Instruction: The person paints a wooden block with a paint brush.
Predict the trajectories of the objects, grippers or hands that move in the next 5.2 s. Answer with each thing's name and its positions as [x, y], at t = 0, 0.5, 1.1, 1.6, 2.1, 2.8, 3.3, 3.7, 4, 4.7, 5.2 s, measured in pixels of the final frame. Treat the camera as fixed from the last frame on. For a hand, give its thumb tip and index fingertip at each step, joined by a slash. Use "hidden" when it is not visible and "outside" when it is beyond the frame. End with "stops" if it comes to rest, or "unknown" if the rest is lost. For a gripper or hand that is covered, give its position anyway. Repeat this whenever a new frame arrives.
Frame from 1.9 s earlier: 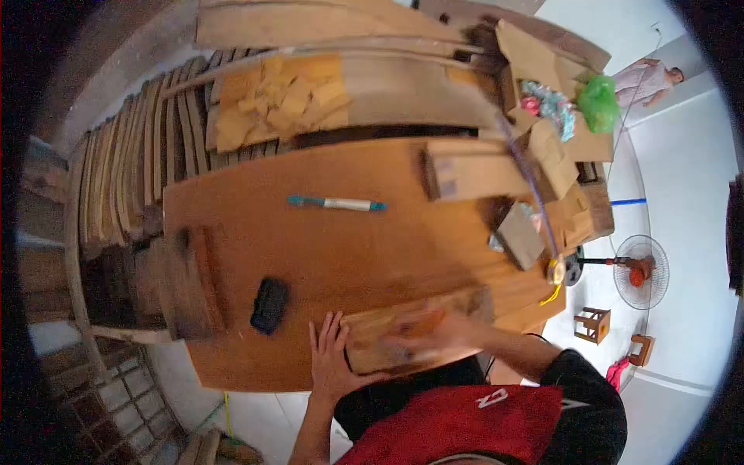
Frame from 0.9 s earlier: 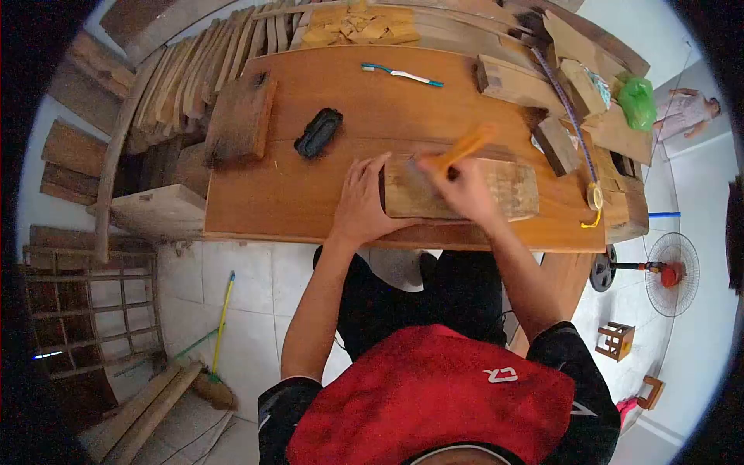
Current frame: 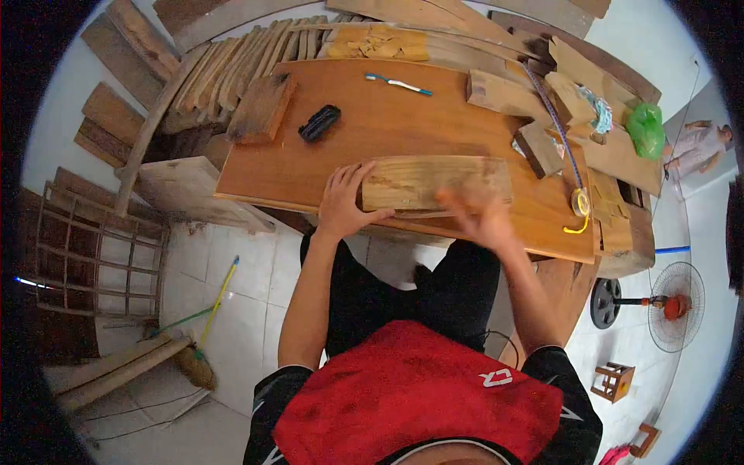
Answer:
light wooden block: [437, 185] [435, 185] [425, 186] [434, 190] [428, 192] [438, 191] [452, 185] [448, 184] [451, 187] [453, 184] [445, 184]
paint brush with orange handle: [467, 200] [417, 145] [412, 151] [429, 143] [417, 147] [413, 140] [404, 141] [429, 132] [427, 137] [424, 154] [450, 163]
left hand: [388, 212]/[369, 160] [394, 211]/[363, 156] [395, 215]/[359, 158] [395, 216]/[366, 164] [398, 220]/[367, 165] [405, 213]/[377, 164] [408, 214]/[382, 164] [413, 212]/[384, 164] stops
right hand: [452, 202]/[448, 191] [403, 158]/[404, 152] [407, 168]/[399, 162] [430, 164]/[420, 154] [414, 160]/[415, 152] [410, 161]/[417, 147] [412, 164]/[417, 151] [414, 147]/[417, 130] [407, 153]/[404, 140] [422, 154]/[419, 154] [445, 171]/[445, 170]

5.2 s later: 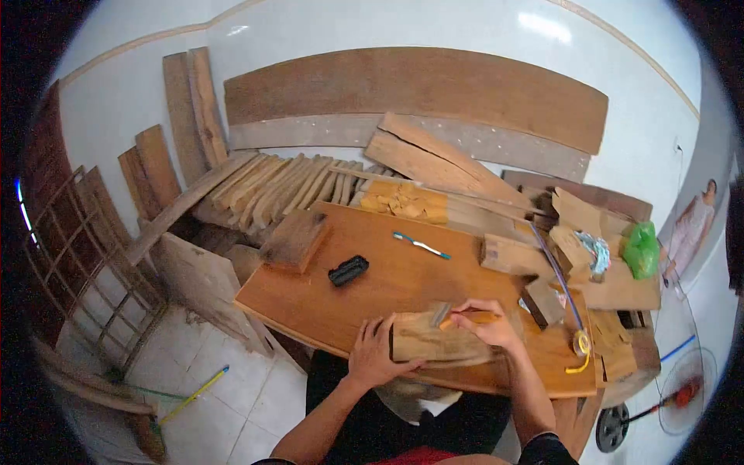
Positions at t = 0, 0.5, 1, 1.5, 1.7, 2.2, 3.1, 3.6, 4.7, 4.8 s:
light wooden block: [451, 337] [448, 339] [448, 339] [454, 336] [457, 332] [455, 332] [453, 334] [455, 335] [482, 280] [486, 270]
paint brush with orange handle: [459, 319] [463, 333] [451, 316] [475, 325] [429, 355] [437, 344] [504, 345] [516, 346] [502, 233] [510, 232]
left hand: [420, 363]/[389, 315] [306, 430]/[322, 304] [385, 370]/[380, 279] [409, 365]/[406, 303] [412, 365]/[405, 304] [413, 360]/[403, 300] [412, 361]/[406, 302] [413, 362]/[408, 302] [448, 276]/[460, 218] [452, 263]/[471, 210]
right hand: [454, 325]/[454, 324] [457, 340]/[462, 345] [449, 314]/[448, 315] [459, 337]/[460, 334] [429, 358]/[428, 354] [433, 349]/[433, 342] [498, 345]/[499, 344] [516, 341]/[516, 340] [499, 236]/[495, 228] [508, 233]/[503, 226]

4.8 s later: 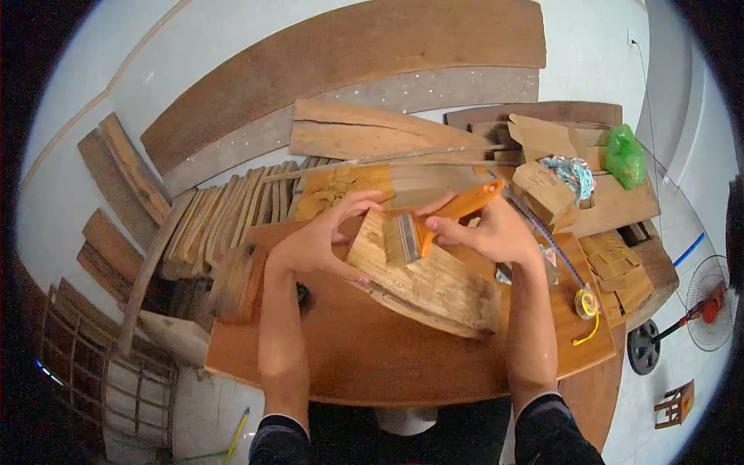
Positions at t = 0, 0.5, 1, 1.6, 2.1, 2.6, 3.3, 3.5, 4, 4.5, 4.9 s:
light wooden block: [423, 277] [351, 246] [365, 261] [389, 260] [375, 264] [366, 266] [374, 267] [374, 264] [378, 258] [384, 253] [385, 253]
paint brush with orange handle: [436, 223] [419, 237] [467, 198] [494, 216] [456, 256] [441, 234] [446, 270] [441, 225] [475, 250] [482, 241] [479, 251]
left hand: [366, 290]/[380, 201] [329, 264]/[327, 203] [337, 265]/[336, 196] [364, 232]/[359, 183] [343, 232]/[353, 195] [331, 232]/[345, 192] [340, 237]/[351, 196] [346, 239]/[354, 192] [352, 215]/[350, 188] [349, 191]/[343, 182] [342, 187]/[334, 183]
right hand: [432, 227]/[425, 215] [425, 247]/[411, 228] [477, 180]/[466, 183] [489, 203]/[478, 195] [467, 256]/[448, 247] [451, 222]/[439, 223] [464, 238]/[448, 222] [483, 221]/[461, 200] [457, 231]/[462, 239] [466, 235]/[468, 245] [461, 246]/[478, 264]

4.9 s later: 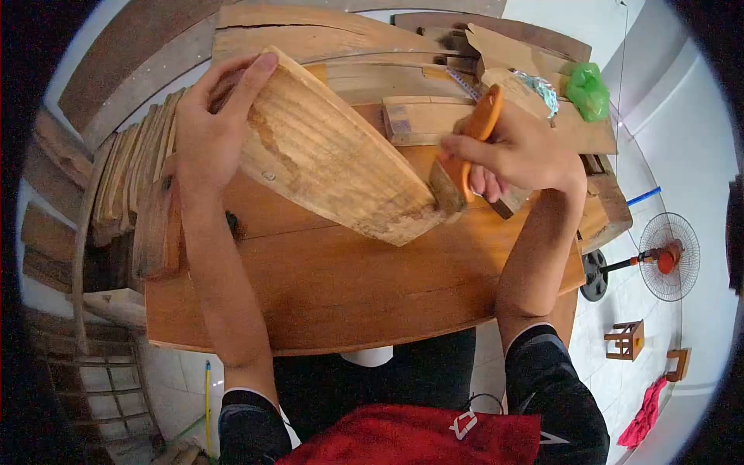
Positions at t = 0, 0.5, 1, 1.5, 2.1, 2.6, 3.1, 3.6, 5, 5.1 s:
light wooden block: [335, 153] [331, 156] [332, 153] [322, 153] [327, 160] [354, 162] [350, 164] [346, 161] [350, 171] [346, 168]
paint brush with orange handle: [467, 151] [442, 103] [455, 139] [465, 119] [454, 128] [452, 103] [445, 132] [450, 170] [421, 96] [425, 181]
left hand: [270, 60]/[258, 63] [270, 62]/[250, 70] [263, 63]/[251, 67] [239, 64]/[252, 59] [272, 96]/[273, 54] [294, 75]/[294, 47] [276, 75]/[285, 51] [264, 77]/[274, 52] [261, 70]/[275, 53] [259, 67]/[272, 48]
right hand: [445, 142]/[464, 169] [437, 79]/[423, 115] [431, 123]/[453, 155] [441, 97]/[439, 115] [507, 67]/[449, 57] [508, 64]/[455, 56] [486, 69]/[438, 70] [485, 112]/[445, 112] [440, 115]/[418, 113] [435, 169]/[412, 166]

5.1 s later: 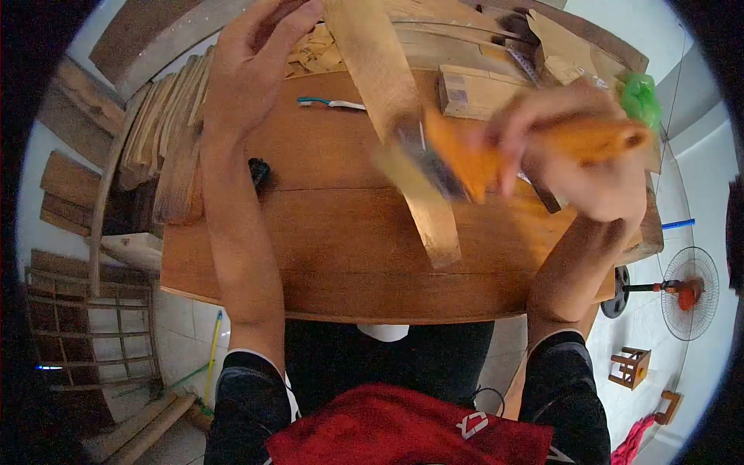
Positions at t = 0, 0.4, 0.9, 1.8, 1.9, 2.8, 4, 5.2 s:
paint brush with orange handle: [494, 151] [504, 137] [485, 202] [479, 197] [475, 167] [483, 52] [527, 14] [505, 65]
left hand: [310, 2]/outside [303, 6]/outside [336, 16]/outside [334, 12]/[327, 0] [332, 14]/[324, 3] [331, 10]/[328, 2] outside outside
right hand: [510, 140]/[480, 133] [520, 129]/[506, 133] [493, 183]/[472, 171] [480, 213]/[469, 189] [473, 208]/[468, 181] [509, 54]/[493, 37] [587, 24]/[544, 7] [556, 53]/[517, 42]

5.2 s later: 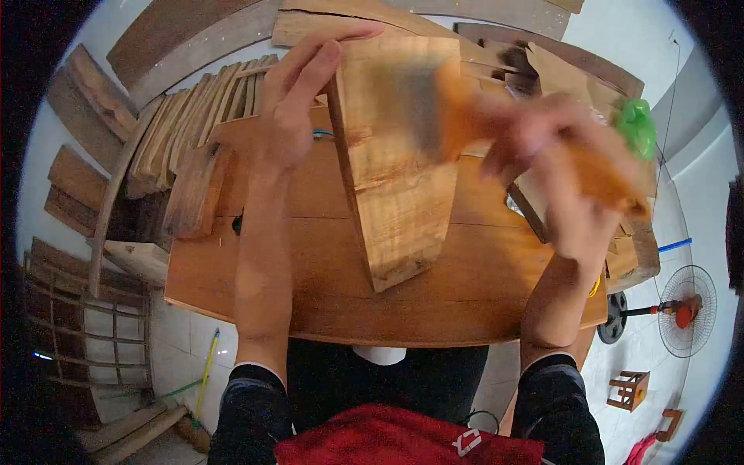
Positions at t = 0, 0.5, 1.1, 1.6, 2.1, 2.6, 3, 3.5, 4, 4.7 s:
light wooden block: [398, 160] [394, 159] [387, 160] [387, 159] [385, 160] [390, 162] [386, 163] [382, 163] [379, 163] [364, 165]
paint brush with orange handle: [488, 119] [544, 80] [517, 92] [496, 107] [453, 173] [456, 142] [479, 122] [492, 129] [446, 189] [486, 107]
left hand: [329, 42]/[368, 30] [317, 47]/[350, 40] [316, 52]/[347, 40] [301, 50]/[332, 39] [299, 45]/[341, 40] [304, 45]/[340, 42] [309, 45]/[346, 42] [333, 62]/[345, 42] [331, 66]/[343, 45] [304, 86]/[309, 61]
right hand: [530, 106]/[499, 97] [557, 82]/[541, 77] [517, 114]/[498, 104] [481, 135]/[466, 128] [448, 170]/[432, 157] [479, 139]/[446, 134] [501, 117]/[477, 108] [485, 119]/[474, 106] [446, 229]/[455, 220] [447, 157]/[458, 152]

